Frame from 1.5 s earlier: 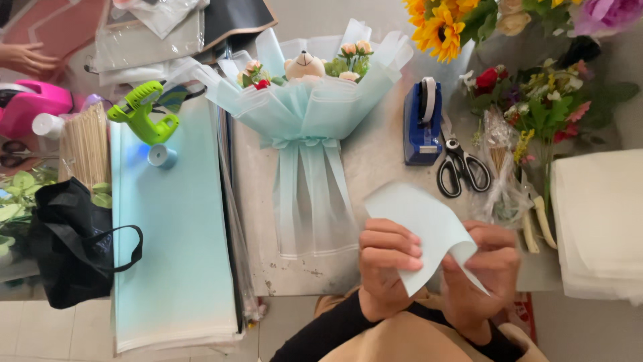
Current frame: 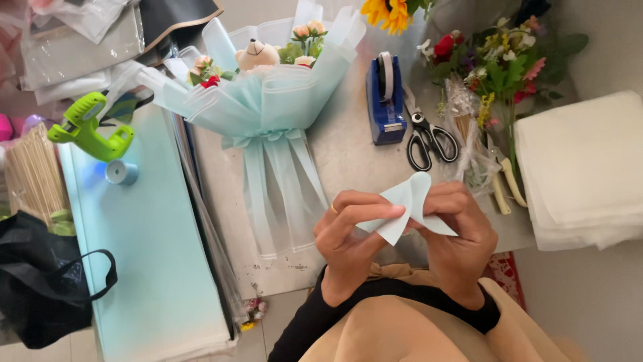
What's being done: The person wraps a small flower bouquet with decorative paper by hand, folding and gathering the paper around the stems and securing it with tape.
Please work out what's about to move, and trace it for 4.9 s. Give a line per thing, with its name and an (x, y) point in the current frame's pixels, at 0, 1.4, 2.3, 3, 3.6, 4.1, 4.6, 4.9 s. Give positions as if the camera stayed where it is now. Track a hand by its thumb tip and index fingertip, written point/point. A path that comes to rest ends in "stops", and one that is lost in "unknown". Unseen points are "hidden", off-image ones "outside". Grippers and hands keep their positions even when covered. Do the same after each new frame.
light blue translucent wrapping paper sheet: (410, 205) (408, 223) (399, 202) (374, 177) (371, 200) (379, 211) (320, 188) (344, 189)
left hand: (405, 220)/(395, 214) (395, 240)/(398, 237) (385, 212)/(345, 189) (367, 184)/(316, 150) (375, 220)/(330, 175) (377, 220)/(345, 176) (244, 152)/(237, 129) (267, 147)/(260, 129)
right hand: (411, 219)/(419, 219) (418, 239)/(415, 239) (403, 212)/(401, 191) (403, 180)/(414, 177) (389, 214)/(394, 209) (402, 214)/(397, 196) (460, 220)/(454, 162) (430, 212)/(438, 209)

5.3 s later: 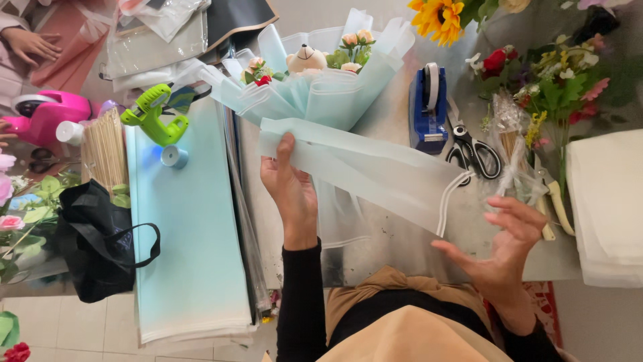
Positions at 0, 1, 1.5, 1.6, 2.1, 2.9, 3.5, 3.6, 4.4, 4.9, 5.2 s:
light blue translucent wrapping paper sheet: (364, 169) (348, 190) (426, 222) (428, 224) (424, 228) (429, 214) (425, 220) (423, 219) (418, 205) (355, 177) (350, 170)
left hand: (289, 141)/(282, 133) (294, 147)/(286, 135) (424, 229)/(393, 187) (428, 234)/(396, 195) (416, 230)/(397, 219) (422, 221)/(412, 215) (418, 217)/(379, 171) (416, 217)/(380, 171) (415, 190)/(399, 190) (316, 136)/(311, 131) (300, 135)/(298, 129)
right hand: (437, 250)/(494, 216) (443, 228)/(441, 233) (440, 234)/(443, 189) (428, 233)/(430, 206) (430, 210)/(433, 213) (430, 210)/(427, 205) (424, 219)/(426, 208) (420, 222)/(424, 210) (419, 177)/(431, 178) (442, 222)/(444, 193) (444, 212)/(448, 214)

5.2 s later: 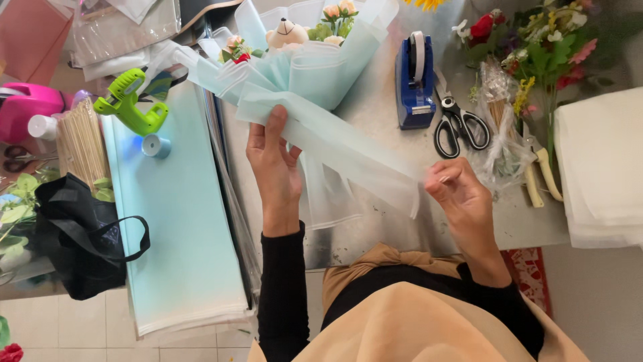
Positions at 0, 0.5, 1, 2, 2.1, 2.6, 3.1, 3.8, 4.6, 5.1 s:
light blue translucent wrapping paper sheet: (337, 149) (339, 145) (321, 149) (394, 196) (395, 199) (388, 192) (352, 187) (303, 191) (357, 181) (368, 186)
left hand: (283, 114)/(281, 109) (273, 115)/(271, 110) (259, 120)/(257, 115) (400, 186)/(380, 182) (401, 190)/(381, 185) (395, 188)/(381, 180) (341, 163)/(332, 166) (276, 159)/(270, 157) (344, 144)/(330, 149) (367, 157)/(348, 160)
right hand: (434, 187)/(438, 189) (410, 204)/(435, 192) (441, 185)/(451, 162) (401, 192)/(400, 168) (404, 185)/(401, 174) (405, 173)/(406, 179) (438, 125)/(441, 120) (421, 110)/(424, 109) (424, 129)/(431, 130) (418, 146)/(428, 128)

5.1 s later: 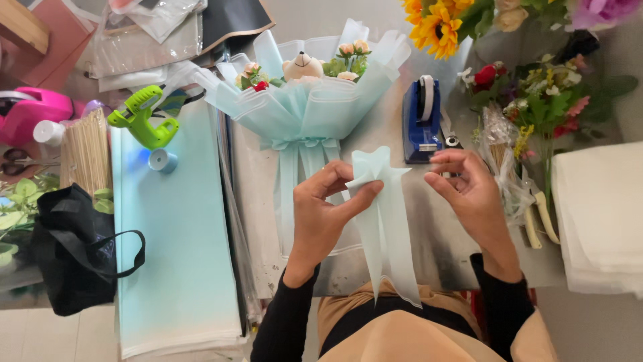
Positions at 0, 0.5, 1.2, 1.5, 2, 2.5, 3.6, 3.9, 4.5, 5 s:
light blue translucent wrapping paper sheet: (385, 221) (420, 233) (411, 209) (410, 206) (433, 238) (433, 243) (425, 236) (424, 226) (390, 229) (369, 229)
left hand: (385, 193)/(366, 195) (422, 206)/(404, 207) (417, 175)/(410, 174) (410, 174)/(391, 179) (417, 209)/(400, 213) (419, 215)/(413, 213) (422, 205)/(409, 213) (434, 203)/(422, 202) (394, 183)/(386, 179) (355, 178)/(349, 178)
right hand: (428, 183)/(438, 167) (429, 203)/(482, 158) (431, 167)/(484, 119) (502, 191)/(502, 185) (456, 216)/(458, 213) (447, 210)/(447, 224) (435, 199)/(466, 186) (437, 200)/(454, 169) (394, 180)/(402, 179) (351, 180)/(348, 170)

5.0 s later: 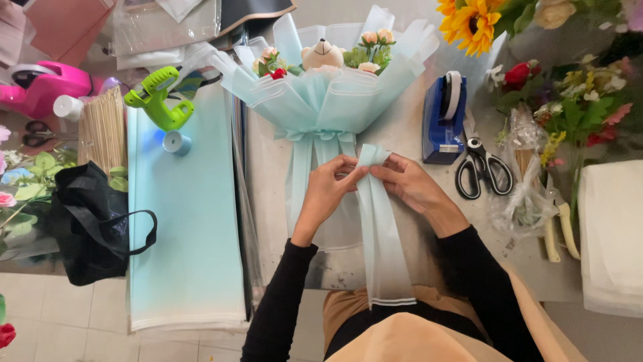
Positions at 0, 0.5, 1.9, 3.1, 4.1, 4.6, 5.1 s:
light blue translucent wrapping paper sheet: (382, 226) (368, 202) (362, 189) stops
left hand: (372, 174)/(365, 173) (353, 157)/(345, 155) (348, 163)/(350, 140) (349, 148)/(342, 144) (344, 158)/(343, 142) stops
right hand: (367, 174)/(365, 164) (359, 157)/(365, 150) (354, 140)/(357, 135) (351, 146)/(358, 138) (455, 142)/(456, 143) (450, 168)/(449, 176) (400, 180)/(397, 173)

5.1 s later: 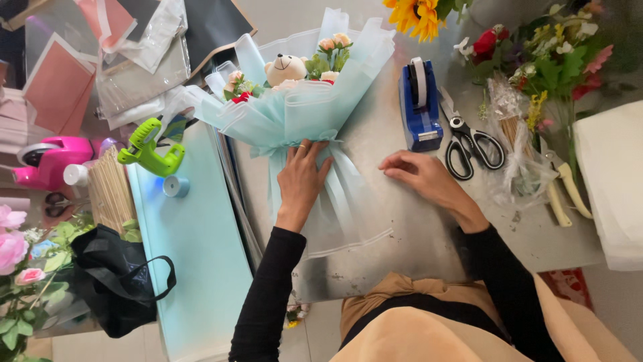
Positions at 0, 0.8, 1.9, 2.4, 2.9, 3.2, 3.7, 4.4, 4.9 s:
light blue translucent wrapping paper sheet: (354, 196) (351, 197) (349, 200) (346, 195) (349, 199) (341, 197) (339, 199) (333, 205) (351, 227)
blue-wrapped flower bouquet with teddy bear: (294, 117) (294, 117) (294, 117) (294, 117) (294, 117) (294, 117) (292, 124) (291, 122) (295, 132)
left hand: (332, 166)/(327, 152) (331, 164)/(327, 151) (322, 161)/(319, 157) (316, 154)/(309, 160) (320, 157)/(288, 164) (312, 156)/(298, 159) (310, 156)/(253, 158) (307, 152)/(230, 141) (316, 171)/(229, 159)
right hand: (384, 178)/(381, 170) (341, 152)/(346, 131) (334, 149)/(345, 128) (339, 149)/(346, 129) (339, 147)/(350, 128) (337, 154)/(349, 137) (332, 156)/(330, 149) (321, 155)/(319, 153) (336, 166)/(334, 166)

